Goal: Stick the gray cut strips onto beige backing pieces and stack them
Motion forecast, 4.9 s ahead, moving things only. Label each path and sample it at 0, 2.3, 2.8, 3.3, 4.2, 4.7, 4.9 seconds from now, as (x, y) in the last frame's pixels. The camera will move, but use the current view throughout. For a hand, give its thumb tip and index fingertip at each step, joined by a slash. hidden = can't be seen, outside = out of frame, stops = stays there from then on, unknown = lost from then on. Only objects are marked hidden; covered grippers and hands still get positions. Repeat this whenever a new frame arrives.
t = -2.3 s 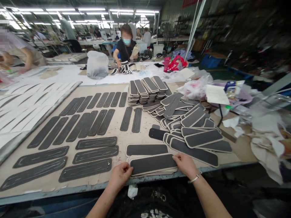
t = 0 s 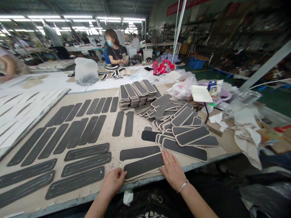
gray cut strip: (145, 165) (196, 132) (192, 134) stops
beige backing piece: (145, 167) (196, 132) (192, 135) stops
gray cut strip: (162, 106) (162, 106) (161, 107) (158, 123) (148, 168) stops
right hand: (160, 168)/(161, 153) (175, 124)/(175, 119) (160, 118)/(159, 119) unknown

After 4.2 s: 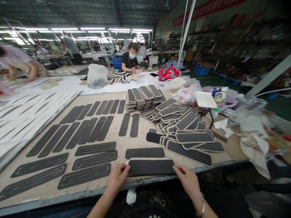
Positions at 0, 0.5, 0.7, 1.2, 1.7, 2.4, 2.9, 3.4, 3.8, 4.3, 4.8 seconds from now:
left hand: (129, 167)/(127, 172) (129, 165)/(128, 171) (129, 166)/(127, 171) (129, 164)/(127, 171) (130, 165)/(127, 170) (130, 164)/(127, 171) (129, 165)/(126, 171) (130, 165)/(127, 171) (129, 169)/(130, 164) (140, 182)/(138, 161) (139, 180)/(138, 162)
right hand: (174, 167)/(174, 171) (172, 166)/(173, 171) (171, 166)/(174, 172) (173, 165)/(175, 172) (172, 165)/(175, 173) (172, 165)/(175, 172) (172, 165)/(173, 165) (156, 178)/(154, 161) (162, 176)/(164, 161) (163, 176)/(164, 161) (171, 162)/(174, 153)

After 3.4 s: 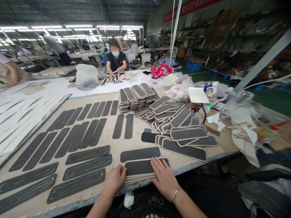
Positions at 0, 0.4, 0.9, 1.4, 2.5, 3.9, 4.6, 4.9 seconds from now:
gray cut strip: (145, 167) (145, 169) (148, 167) (150, 166) (190, 128) stops
beige backing piece: (145, 168) (145, 168) (145, 168) (149, 168) (190, 128) stops
gray cut strip: (129, 126) (129, 126) (129, 126) (129, 126) (129, 126) (131, 127) (143, 176) (144, 172)
left hand: (125, 168)/(122, 175) (124, 173)/(125, 168) (137, 185)/(134, 164) (136, 183)/(133, 164) (133, 183)/(131, 165) (126, 138)/(127, 138) (117, 181)/(118, 184) (120, 174)/(119, 177)
right hand: (152, 179)/(150, 162) (159, 176)/(160, 161) (160, 176)/(159, 160) (166, 161)/(170, 151) (186, 144)/(187, 132) (162, 166)/(161, 155) (168, 167)/(166, 168) (167, 166)/(167, 172)

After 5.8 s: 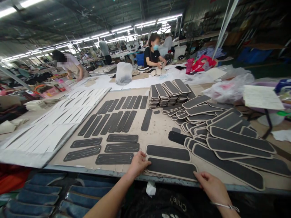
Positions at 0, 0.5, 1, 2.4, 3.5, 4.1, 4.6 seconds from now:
gray cut strip: (172, 168) (171, 168) (170, 167) (171, 167) (167, 165) (175, 166) (238, 137)
beige backing piece: (172, 170) (172, 170) (172, 170) (172, 170) (172, 170) (175, 167) (238, 138)
left hand: (149, 162)/(146, 158) (149, 162)/(146, 159) (149, 162)/(146, 158) (149, 162)/(147, 159) (158, 178)/(158, 161) (159, 180)/(156, 156) (159, 178)/(159, 159)
right hand: (194, 171)/(197, 181) (196, 171)/(198, 181) (196, 171)/(199, 180) (164, 185)/(162, 164) unknown

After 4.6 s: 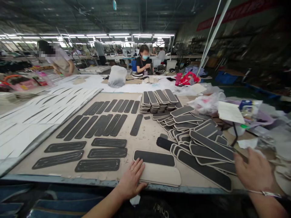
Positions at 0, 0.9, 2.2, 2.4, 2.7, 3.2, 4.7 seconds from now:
gray cut strip: (136, 124) (137, 124) (155, 178) (155, 174) stops
left hand: (145, 185)/(146, 165) (134, 137)/(134, 138) (133, 167)/(131, 170) (135, 164)/(132, 167) (136, 162)/(132, 166) (134, 166)/(133, 166) (132, 166)/(133, 164)
right hand: (234, 154)/(244, 147) (168, 180)/(168, 167) (180, 180)/(177, 181) (179, 176)/(179, 177) (178, 173)/(180, 179) (177, 173)/(179, 179) (180, 174)/(180, 175)

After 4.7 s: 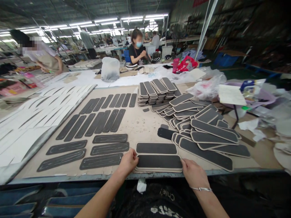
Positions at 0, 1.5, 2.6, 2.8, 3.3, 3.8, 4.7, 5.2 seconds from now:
gray cut strip: (159, 162) (158, 161) (244, 130) (244, 130) (244, 130) (244, 130) hidden hidden
black strip with gray underside: (165, 134) (165, 134) (167, 133) (167, 133) (167, 132) (175, 139) hidden hidden
gray cut strip: (101, 161) (101, 161) (101, 161) (101, 161) (101, 161) (101, 161) (101, 161) (95, 164)
right hand: (183, 161)/(183, 161) (171, 169)/(173, 155) (227, 163)/(236, 153) (210, 175)/(216, 164) (203, 175)/(207, 164) (182, 155)/(181, 147) unknown

